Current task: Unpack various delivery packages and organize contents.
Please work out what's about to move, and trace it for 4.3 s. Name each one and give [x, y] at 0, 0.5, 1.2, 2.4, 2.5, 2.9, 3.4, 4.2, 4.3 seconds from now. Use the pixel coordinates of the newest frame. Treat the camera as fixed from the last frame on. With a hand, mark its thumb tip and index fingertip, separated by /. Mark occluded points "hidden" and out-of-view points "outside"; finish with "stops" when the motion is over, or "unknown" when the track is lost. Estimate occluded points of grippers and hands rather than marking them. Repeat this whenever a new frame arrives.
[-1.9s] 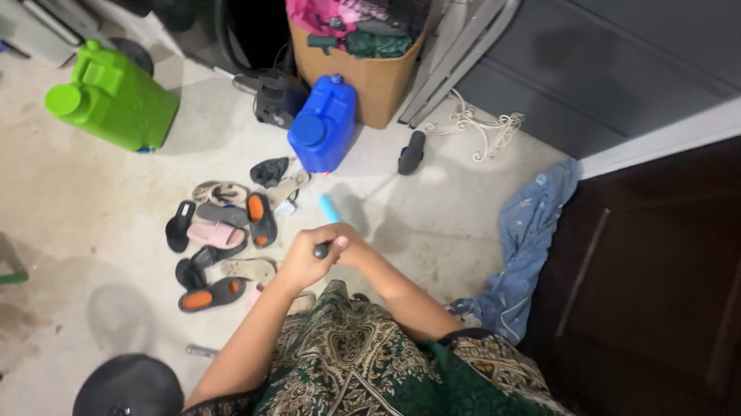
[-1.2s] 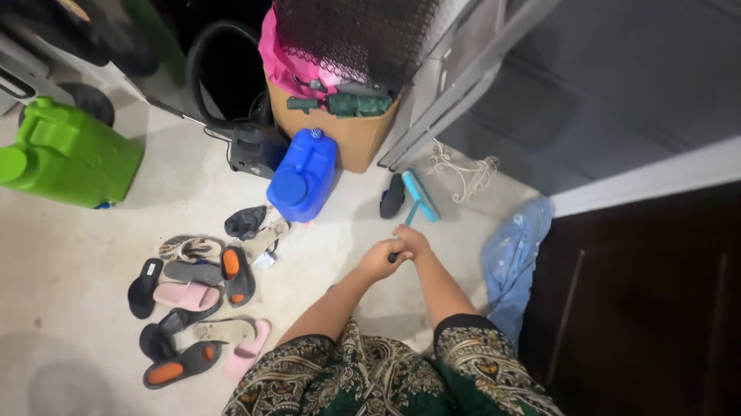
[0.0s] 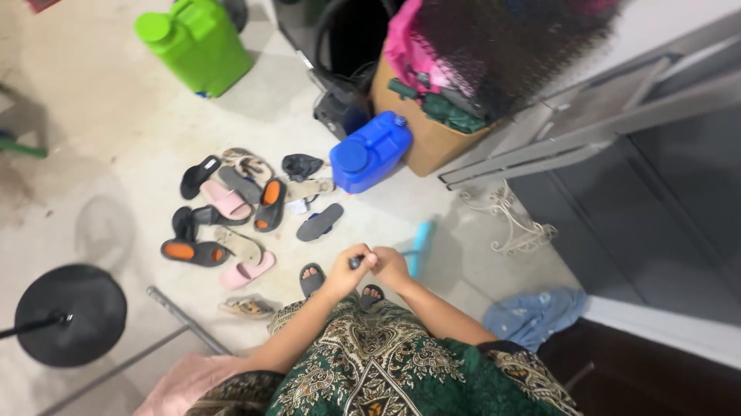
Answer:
turquoise broom: [415, 251] [313, 228] [174, 154] [188, 134] [176, 135] [77, 163] [91, 205] [109, 264] [88, 252]
gray slipper with blue strap: [320, 222] [311, 220] [143, 191] stops
gray slipper with blue strap: [240, 185] [240, 185] [240, 185] [240, 185] [240, 185] [137, 126] [147, 129] stops
black slide with white label: [199, 177] [199, 177] [149, 157] [113, 152] stops
pink slide: [225, 199] [225, 199] [181, 174] [133, 163] stops
pink slide: [247, 269] [247, 269] [247, 269] [247, 269] [247, 269] [247, 269] [247, 269] [185, 234] [174, 216]
black and orange clog: [270, 205] [270, 205] [211, 153] [59, 88] [59, 88] outside [165, 154] stops
black and orange clog: [193, 252] [193, 252] [193, 252] [193, 252] [193, 252] [193, 252] [193, 252] [165, 232] [156, 221]
black clog: [184, 224] [184, 224] [184, 224] [184, 224] [184, 224] [184, 224] [184, 224] [121, 268] [118, 266]
patterned beige sandal: [249, 307] [249, 307] [249, 307] [249, 307] [249, 307] [249, 307] [221, 291] [162, 256] [142, 240]
beige flip-flop: [309, 188] [309, 188] [309, 188] [240, 178] [234, 177] [223, 176] [209, 174] stops
beige flip-flop: [239, 244] [239, 244] [239, 244] [239, 244] [239, 244] [239, 244] [239, 244] [225, 214] [231, 198]
crumpled black cloth: [301, 166] [301, 166] [301, 166] [263, 158] [255, 160] [229, 163] stops
left hand: [376, 257]/[373, 265] [264, 221]/[264, 232] [143, 160]/[144, 172] [156, 141]/[162, 152] [144, 142]/[148, 154] [115, 162]/[115, 176] [88, 246]/[98, 268] [111, 239]/[116, 251] [100, 238]/[103, 247]
right hand: [365, 261]/[369, 263] [260, 230]/[266, 231] [162, 183]/[168, 190] [179, 181]/[183, 179] [167, 182]/[170, 181] [124, 206]/[129, 204] [186, 304]/[173, 312] [152, 263]/[155, 259] [138, 258]/[138, 256]

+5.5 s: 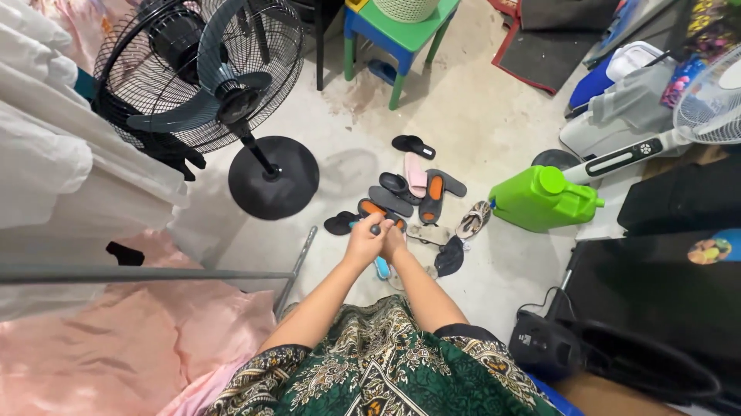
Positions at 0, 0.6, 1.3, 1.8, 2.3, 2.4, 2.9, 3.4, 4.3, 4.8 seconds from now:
turquoise broom: [381, 265] [339, 207] [393, 189] [380, 135] [423, 142] [435, 147] [483, 252] [558, 267] [508, 197] [554, 213]
gray slipper with blue strap: [449, 184] [449, 184] [449, 184] [449, 184] [449, 184] [449, 184] [449, 184] [449, 184] [450, 164] [422, 158]
black and orange clog: [433, 198] [433, 198] [433, 198] [433, 198] [433, 198] [433, 198] [433, 198] [433, 198] [444, 185] [425, 167]
black clog: [397, 186] [397, 186] [397, 186] [397, 186] [410, 171] [408, 170] [351, 149] stops
patterned beige sandal: [474, 220] [474, 220] [474, 220] [474, 220] [474, 220] [474, 220] [474, 220] [474, 220] [470, 186] [444, 173]
left hand: [392, 224]/[381, 230] [375, 217]/[364, 227] [418, 175]/[410, 180] [426, 150]/[417, 152] [442, 154]/[427, 154] [451, 146]/[431, 149] [464, 219]/[448, 212] [530, 278]/[518, 274] [510, 219]/[498, 225] [558, 228]/[541, 230]
right hand: [370, 239]/[371, 235] [344, 231]/[342, 228] [379, 194]/[385, 193] [377, 158]/[376, 152] [397, 159]/[399, 155] [403, 156]/[409, 154] [436, 224]/[442, 230] [497, 266]/[500, 268] [459, 217]/[463, 217] [499, 228]/[499, 228]

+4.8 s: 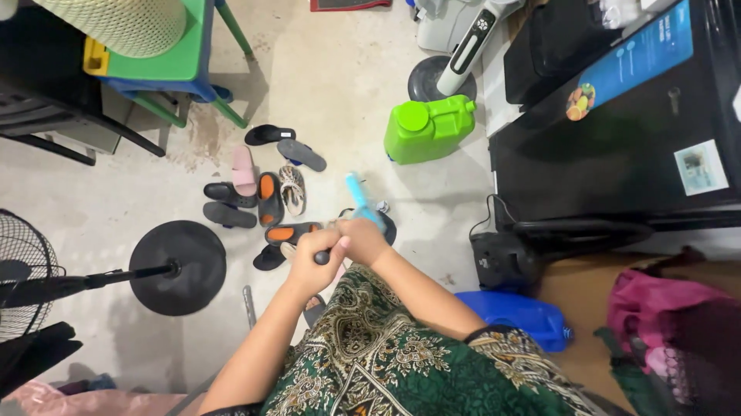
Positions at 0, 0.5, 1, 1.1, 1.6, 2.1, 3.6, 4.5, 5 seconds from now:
turquoise broom: [361, 202] [391, 248] [311, 229] [299, 220] [401, 223] [384, 184] outside [251, 14] outside
crumpled black cloth: [386, 228] [373, 228] [356, 215] [356, 215] [356, 215] hidden hidden hidden hidden
left hand: [345, 239]/[334, 250] [366, 262]/[362, 272] [296, 247]/[291, 259] [290, 243]/[287, 258] [357, 229]/[353, 244] [362, 216]/[350, 222] [318, 8]/[304, 12] outside outside
right hand: [331, 240]/[336, 236] [359, 269]/[362, 266] [286, 259]/[289, 257] [279, 254]/[281, 253] [357, 244]/[361, 245] [354, 215]/[356, 212] [318, 37]/[323, 36] [264, 23]/[261, 14] outside

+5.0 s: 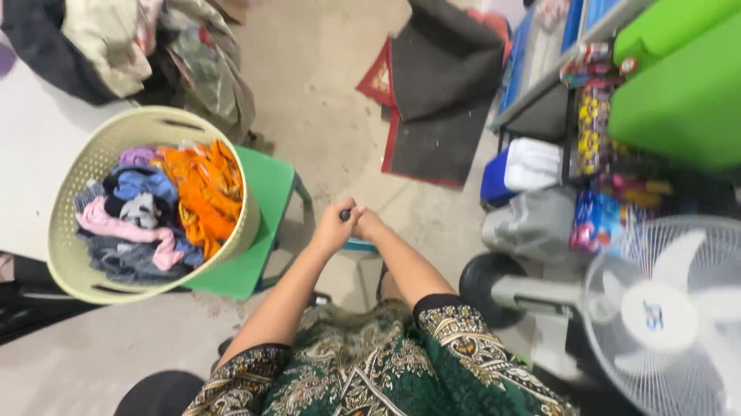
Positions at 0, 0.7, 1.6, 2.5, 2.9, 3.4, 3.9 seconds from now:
turquoise broom: [357, 243] [355, 113] outside outside outside outside outside
left hand: [364, 206]/[355, 212] [366, 107]/[358, 114] outside outside outside outside outside
right hand: [341, 225]/[341, 218] [347, 143]/[348, 143] [314, 18]/[318, 23] outside outside outside outside

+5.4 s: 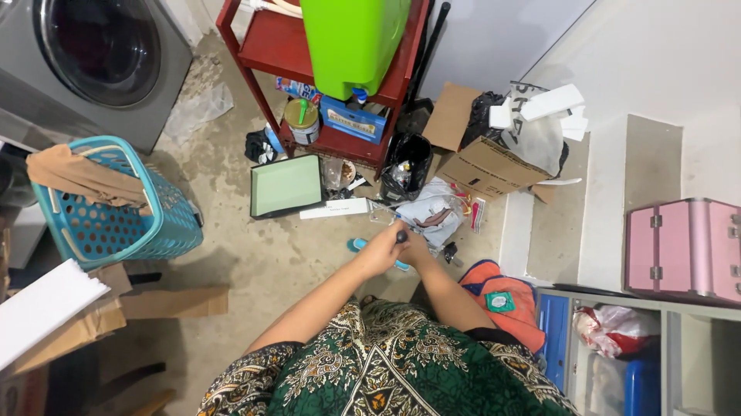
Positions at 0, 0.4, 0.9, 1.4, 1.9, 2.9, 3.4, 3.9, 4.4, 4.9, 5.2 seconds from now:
turquoise broom: [382, 250] [384, 234] [363, 251] [344, 232] [342, 230] [370, 184] [381, 147] [383, 135] stops
left hand: [409, 244]/[406, 232] [405, 236]/[397, 228] [385, 226]/[381, 213] [356, 196]/[350, 188] [356, 197]/[356, 187] [381, 142]/[382, 115] [401, 124]/[390, 93] [430, 166]/[430, 159] [452, 166]/[454, 165] [505, 144]/[508, 136] [524, 139]/[525, 127]
right hand: [389, 244]/[394, 233] [381, 239]/[386, 231] [365, 241]/[372, 237] [349, 228]/[356, 221] [347, 210]/[355, 213] [375, 145]/[381, 142] [404, 145]/[409, 142] [447, 173]/[449, 173] [513, 188]/[505, 191] [531, 145]/[523, 148] [542, 140]/[533, 145]

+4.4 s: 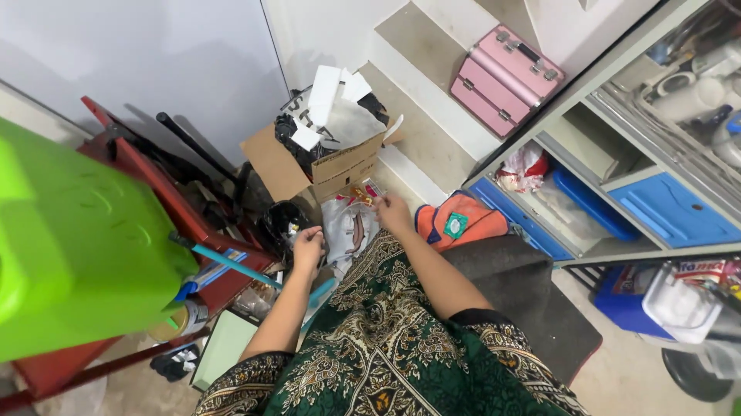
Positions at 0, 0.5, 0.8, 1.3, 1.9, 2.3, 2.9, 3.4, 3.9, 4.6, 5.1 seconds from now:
white foam slab: [323, 95] [323, 95] [323, 95] [310, 83] [371, 78] [373, 71] [345, 83] [333, 115] hidden hidden hidden
translucent printed plastic bag: [345, 122] [345, 122] [345, 122] [323, 117] [325, 118] [329, 101] [324, 106] [317, 126] [312, 129] [304, 123] [306, 131]
stack of white strips: [353, 88] [353, 88] [353, 88] [353, 88] [353, 88] [353, 88] [353, 88] [353, 88] [353, 88] [323, 123] [312, 84]
left hand: [321, 231]/[322, 227] [333, 162]/[327, 153] [339, 139]/[329, 130] [325, 132]/[310, 115] [309, 104]/[297, 79] [314, 85]/[315, 81] [338, 125]/[338, 118] [322, 143]/[303, 136] [307, 127]/[303, 130] [299, 128]/[294, 133] [295, 134]/[291, 141]
right hand: [376, 197]/[374, 202] [348, 141]/[346, 147] [350, 126]/[349, 134] [327, 106]/[329, 112] [366, 92]/[366, 93] [369, 84]/[370, 84] [349, 112]/[353, 102] [338, 116]/[343, 106] [344, 107]/[349, 116] [337, 104]/[344, 119] [337, 54]/[330, 74]

